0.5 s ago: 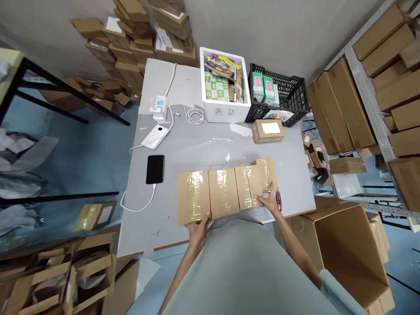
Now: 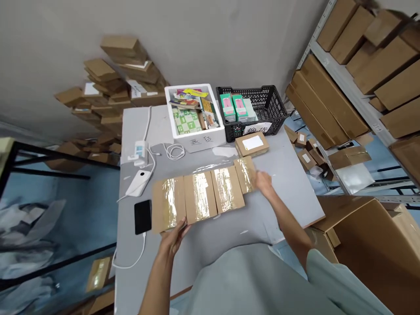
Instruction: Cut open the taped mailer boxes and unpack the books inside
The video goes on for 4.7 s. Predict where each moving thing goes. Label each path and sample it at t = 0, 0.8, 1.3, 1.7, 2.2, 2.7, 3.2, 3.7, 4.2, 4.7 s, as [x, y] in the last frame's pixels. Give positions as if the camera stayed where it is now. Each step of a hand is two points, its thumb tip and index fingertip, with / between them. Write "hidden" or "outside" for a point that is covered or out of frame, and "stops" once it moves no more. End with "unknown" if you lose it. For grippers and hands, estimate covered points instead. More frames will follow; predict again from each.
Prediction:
large taped cardboard box: [169, 204] [170, 201] [170, 201] [170, 201] [175, 182] [179, 172] stops
large taped cardboard box: [200, 196] [197, 197] [202, 193] [202, 193] [205, 173] [204, 165] stops
medium taped cardboard box: [228, 189] [229, 187] [229, 187] [229, 187] [227, 166] [229, 158] stops
small taped cardboard box: [246, 174] [248, 173] [248, 173] [248, 173] [245, 156] [246, 150] stops
small cardboard box with white label: [252, 144] [250, 146] [290, 173] [290, 180] stops
right hand: [250, 177]/[255, 171] [255, 158]/[253, 138] [280, 179]/[295, 171] [249, 207]/[258, 186] [242, 184]/[245, 164] [235, 186]/[253, 175] [219, 206]/[234, 198] stops

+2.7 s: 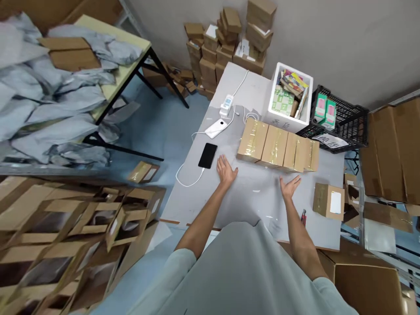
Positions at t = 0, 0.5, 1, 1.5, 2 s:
left hand: [237, 167]/[224, 153] [213, 160]/[196, 151] [213, 160]/[195, 151] [212, 166]/[196, 158] [214, 167]/[202, 158]
right hand: [280, 176]/[299, 176] [258, 183]/[271, 184] stops

